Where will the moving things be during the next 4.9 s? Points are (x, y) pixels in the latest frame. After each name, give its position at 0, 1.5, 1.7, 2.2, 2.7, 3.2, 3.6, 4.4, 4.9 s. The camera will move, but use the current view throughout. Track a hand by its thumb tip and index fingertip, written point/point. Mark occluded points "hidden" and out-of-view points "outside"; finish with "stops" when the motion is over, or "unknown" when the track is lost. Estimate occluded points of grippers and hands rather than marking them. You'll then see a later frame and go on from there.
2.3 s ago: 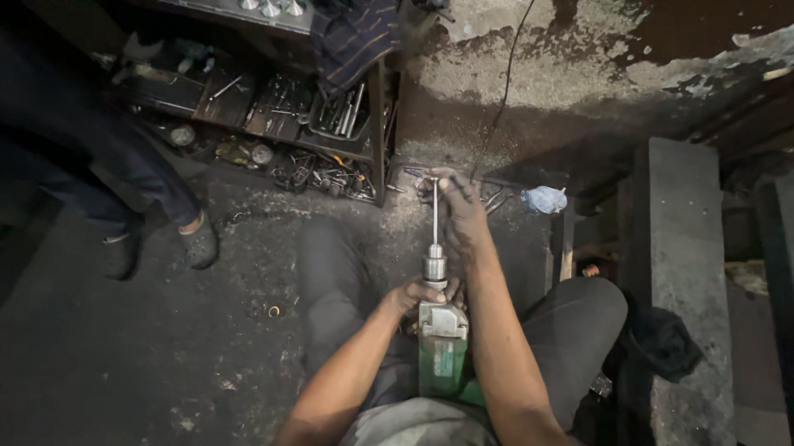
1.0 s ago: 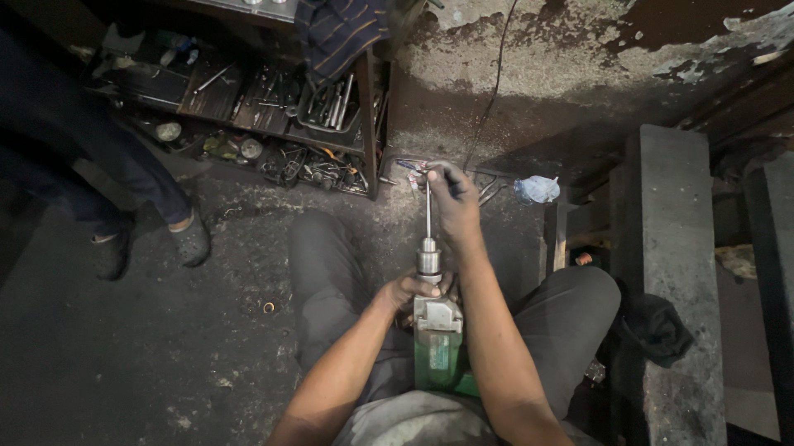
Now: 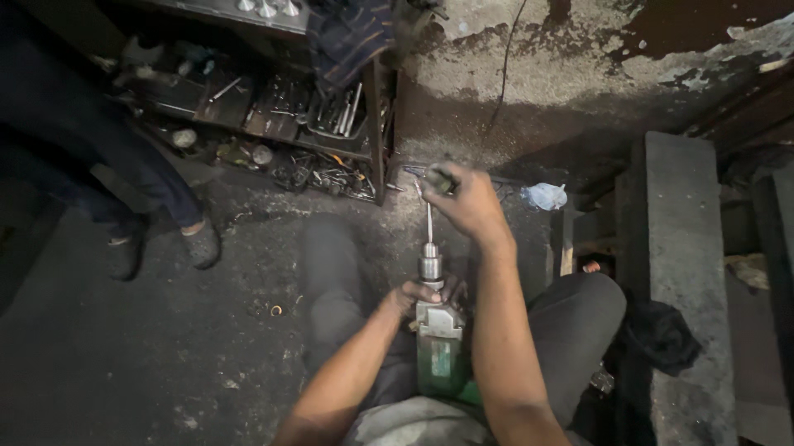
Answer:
small piece of sandpaper: (439, 181) (430, 196) (431, 205) (434, 201) (437, 214) (441, 227) (441, 227) (433, 194) (438, 210)
right hand: (426, 192)/(433, 171) (451, 185)/(429, 189) (444, 189)/(431, 191) (447, 184)/(433, 188) (438, 199)/(430, 207) (436, 212)/(435, 225) (436, 212)/(433, 225) (434, 181)/(428, 200) (435, 195)/(429, 207)

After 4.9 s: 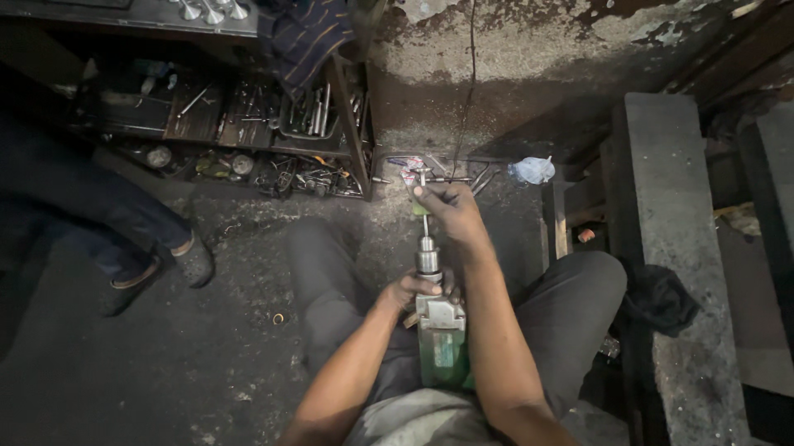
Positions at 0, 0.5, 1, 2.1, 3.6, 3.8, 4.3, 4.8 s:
small piece of sandpaper: (419, 206) (428, 169) (431, 163) (419, 167) stops
right hand: (415, 190)/(411, 203) (440, 174)/(431, 164) (428, 177)/(426, 161) (430, 182)/(417, 168) (433, 191)/(417, 167) (433, 191)/(417, 167) (436, 191)/(422, 170) (443, 186)/(429, 167)

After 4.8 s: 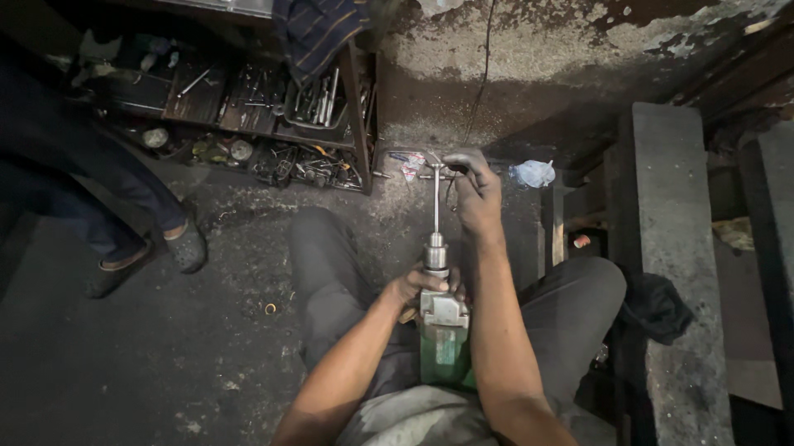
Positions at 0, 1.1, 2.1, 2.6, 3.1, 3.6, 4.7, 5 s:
small piece of sandpaper: (434, 159) (430, 164) (416, 171) stops
right hand: (458, 183)/(446, 162) (451, 171)/(442, 161) (412, 177)/(421, 159) (418, 171)/(425, 160) (414, 174)/(428, 163) (414, 177)/(430, 165) (413, 174)/(424, 165) (412, 174)/(421, 164)

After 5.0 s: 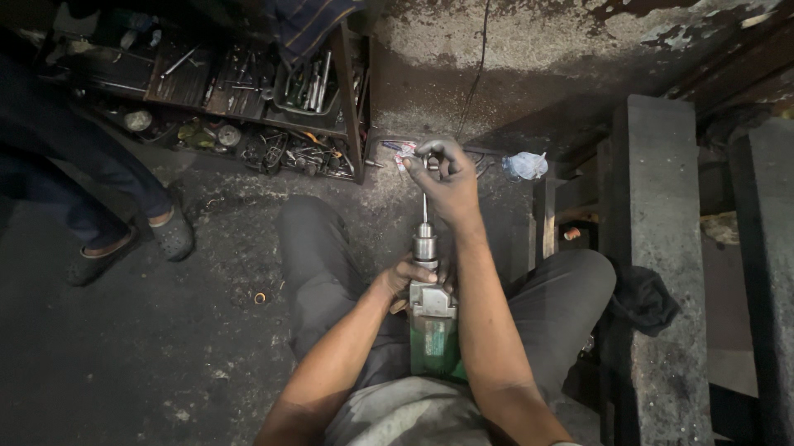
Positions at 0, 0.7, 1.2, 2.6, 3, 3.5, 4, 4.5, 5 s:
right hand: (408, 165)/(417, 154) (406, 164)/(414, 154) (405, 165)/(411, 154) (419, 153)/(415, 154) (430, 147)/(418, 149) (419, 153)/(419, 150) (429, 147)/(421, 148) (455, 144)/(435, 158) (457, 139)/(448, 174)

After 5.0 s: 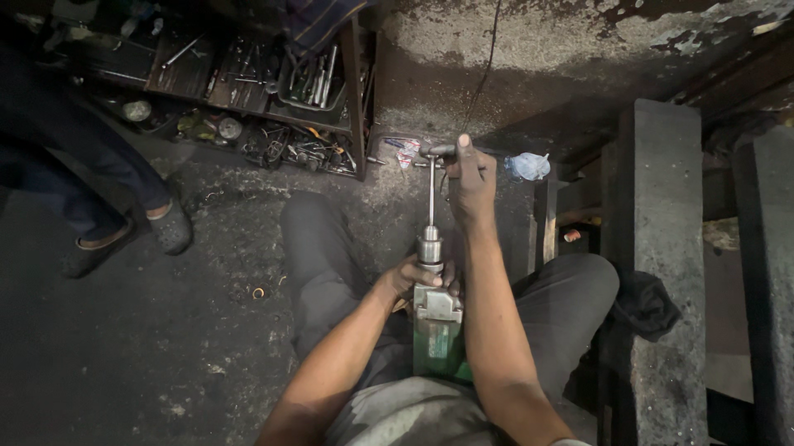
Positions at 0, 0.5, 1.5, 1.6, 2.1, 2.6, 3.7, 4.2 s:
right hand: (467, 139)/(456, 174) (457, 142)/(440, 159) (471, 143)/(446, 156) (465, 144)/(443, 153) (446, 149)/(444, 138) (442, 156)/(437, 141) (431, 160)/(429, 148) (435, 161)/(433, 146)

